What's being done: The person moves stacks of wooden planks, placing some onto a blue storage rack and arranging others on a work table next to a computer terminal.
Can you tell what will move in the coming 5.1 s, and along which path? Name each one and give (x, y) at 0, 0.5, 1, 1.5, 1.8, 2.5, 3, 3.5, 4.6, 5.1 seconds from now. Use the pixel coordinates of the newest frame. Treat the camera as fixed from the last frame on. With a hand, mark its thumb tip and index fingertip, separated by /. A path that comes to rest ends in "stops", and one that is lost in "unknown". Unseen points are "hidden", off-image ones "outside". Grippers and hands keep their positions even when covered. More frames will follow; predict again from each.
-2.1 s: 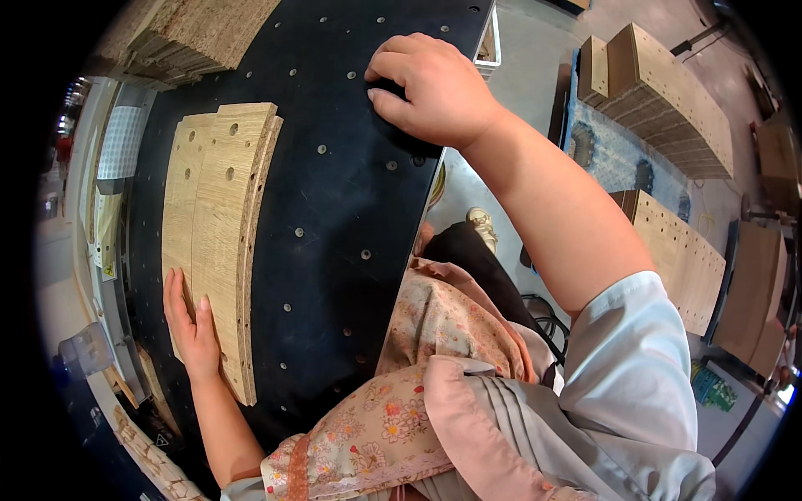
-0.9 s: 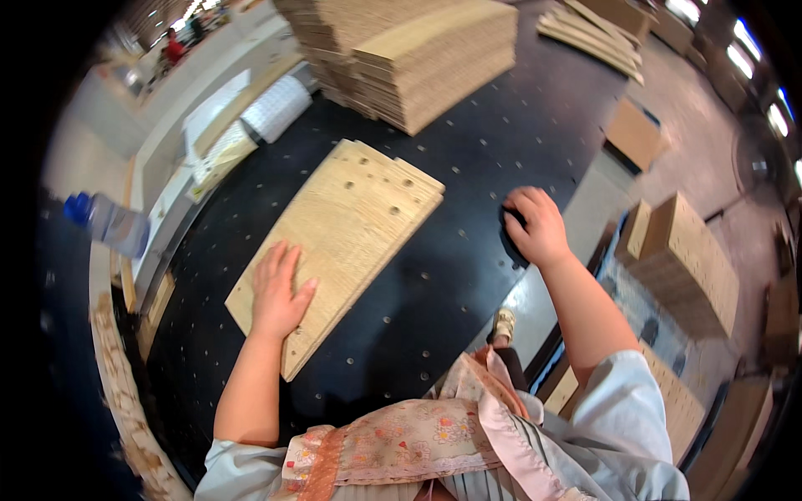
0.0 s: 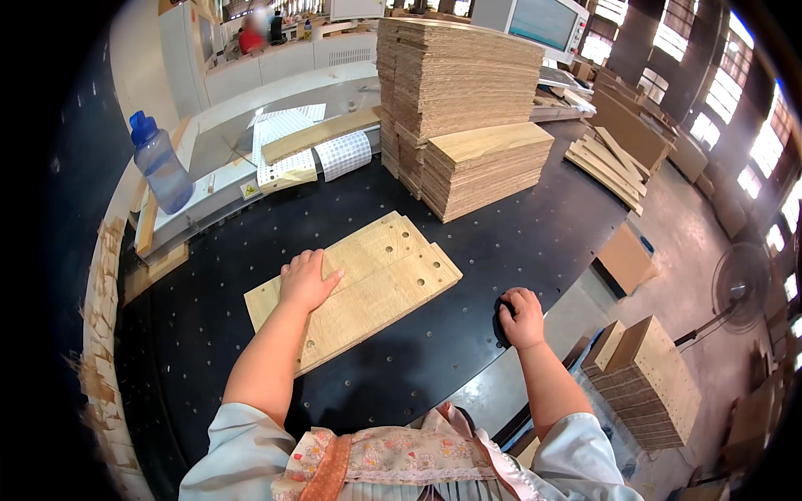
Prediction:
left hand: (339, 275)/(319, 251) (345, 285)/(326, 258) (329, 288)/(320, 284) (330, 288)/(322, 283) (323, 284)/(316, 277) (390, 264)/(396, 237) (552, 247)/(554, 223) (570, 217)/(562, 199) (599, 196)/(583, 199) (626, 189)/(608, 178)
right hand: (503, 307)/(505, 299) (489, 320)/(503, 290) (422, 343)/(400, 325) (421, 346)/(398, 326) (413, 348)/(388, 326) (545, 358)/(546, 350) (561, 391)/(558, 390) (594, 366)/(589, 367) (620, 203)/(612, 185) (633, 188)/(620, 180)

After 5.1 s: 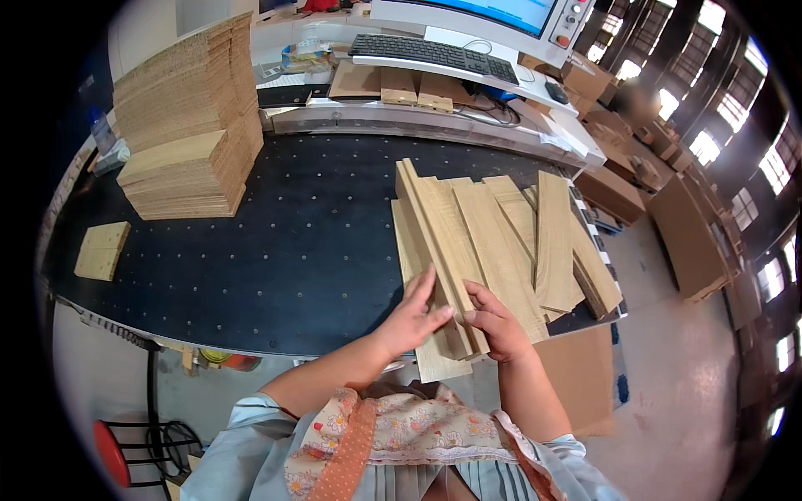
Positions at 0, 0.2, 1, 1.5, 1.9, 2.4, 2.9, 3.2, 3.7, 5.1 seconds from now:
bunch of drilled wooden planks: (441, 257) (449, 264) (415, 243) (397, 247) (400, 229) (375, 227) (393, 236) (400, 242) (401, 247) (338, 251)
left hand: (450, 311)/(432, 268) (463, 329)/(458, 287) (403, 287)/(400, 256) (360, 257)/(385, 243) (371, 273)/(358, 229) (382, 299)/(380, 241) (311, 287)/(381, 241) (314, 274)/(392, 244) (318, 274)/(399, 251) (303, 276)/(351, 255)
right hand: (463, 320)/(458, 284) (482, 330)/(479, 298) (454, 348)/(448, 303) (435, 338)/(430, 292) (432, 334)/(433, 288) (398, 364)/(410, 302) (479, 346)/(441, 292) (509, 338)/(468, 304) (497, 339)/(436, 295) (382, 349)/(380, 300)

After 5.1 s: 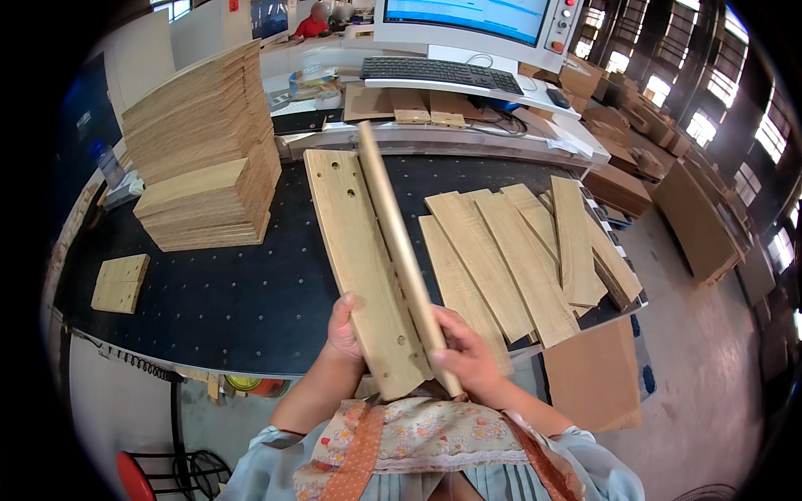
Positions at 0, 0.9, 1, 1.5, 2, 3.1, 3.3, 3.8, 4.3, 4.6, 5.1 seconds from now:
bunch of drilled wooden planks: (378, 269) (348, 264) (345, 261) (343, 254) (348, 260) (343, 266) (335, 265) (259, 316) (224, 403) (249, 375) (360, 300)
left hand: (350, 295)/(391, 272) (341, 305)/(375, 247) (340, 307)/(375, 245) (337, 311)/(379, 249) (328, 300)/(370, 264) (311, 296)/(354, 264) (316, 306)/(362, 264) (254, 348)/(285, 288) (209, 393)/(218, 363) (230, 363)/(247, 337) (345, 297)/(344, 284)
right hand: (434, 356)/(425, 311) (412, 357)/(413, 316) (411, 358)/(411, 318) (414, 356)/(411, 321) (415, 348)/(409, 321) (406, 344)/(397, 317) (400, 350)/(388, 325) (357, 362)/(340, 342) (296, 385)/(285, 387) (322, 373)/(310, 372) (385, 346)/(382, 326)

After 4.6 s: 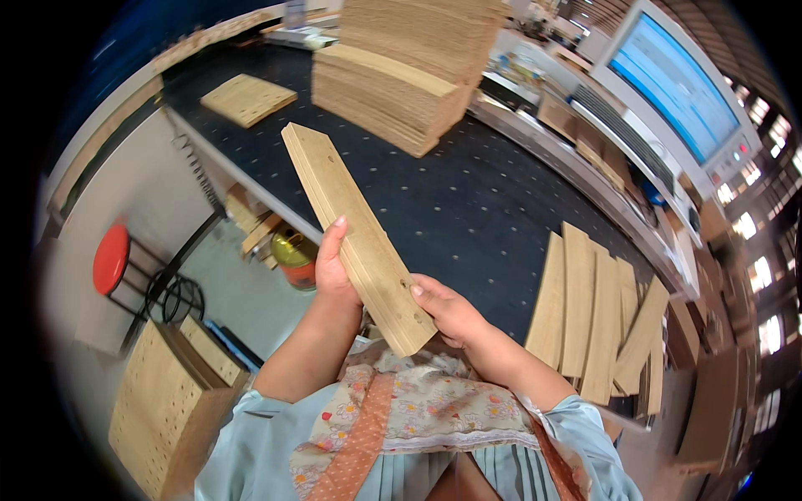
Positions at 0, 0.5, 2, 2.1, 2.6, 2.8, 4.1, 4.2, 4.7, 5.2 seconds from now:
bunch of drilled wooden planks: (358, 240) (483, 256) (496, 241) stops
bunch of plain wooden planks: (566, 304) (566, 304) (566, 304) (565, 303) (556, 297) (557, 291) (546, 318) (551, 314) (546, 319) (540, 308)
left hand: (338, 221)/(368, 213) (466, 246)/(467, 236) (501, 361)/(523, 325) (502, 362)/(523, 325) (500, 365)/(520, 332) (502, 363)/(521, 330) (528, 329)/(527, 312) (524, 321)/(531, 287) (527, 316)/(558, 313) (528, 316)/(558, 310)
right hand: (412, 289)/(396, 281) (475, 305)/(478, 290) (550, 350)/(579, 328) (549, 351)/(579, 327) (531, 348)/(567, 317) (541, 344)/(576, 313) (534, 382)/(537, 381) (537, 382)/(552, 377) (540, 387)/(584, 364) (536, 363)/(564, 350)

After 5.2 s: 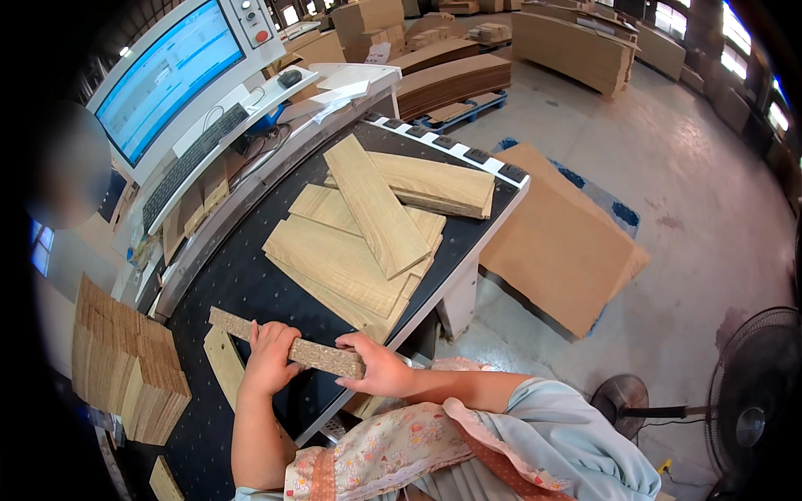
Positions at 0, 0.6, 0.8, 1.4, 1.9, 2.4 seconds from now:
bunch of plain wooden planks: (298, 349) (309, 338) (313, 337) (354, 317) (375, 210) (404, 130)
left hand: (300, 369)/(296, 338) (250, 355)/(245, 351) (266, 338)/(253, 322) (335, 352)/(303, 328) (335, 297)/(299, 299) (360, 151)/(358, 165)
right hand: (342, 381)/(337, 344) (355, 341)/(358, 320) (367, 331)/(369, 315) (444, 308)/(407, 272) (444, 178)/(427, 128) (456, 159)/(433, 149)

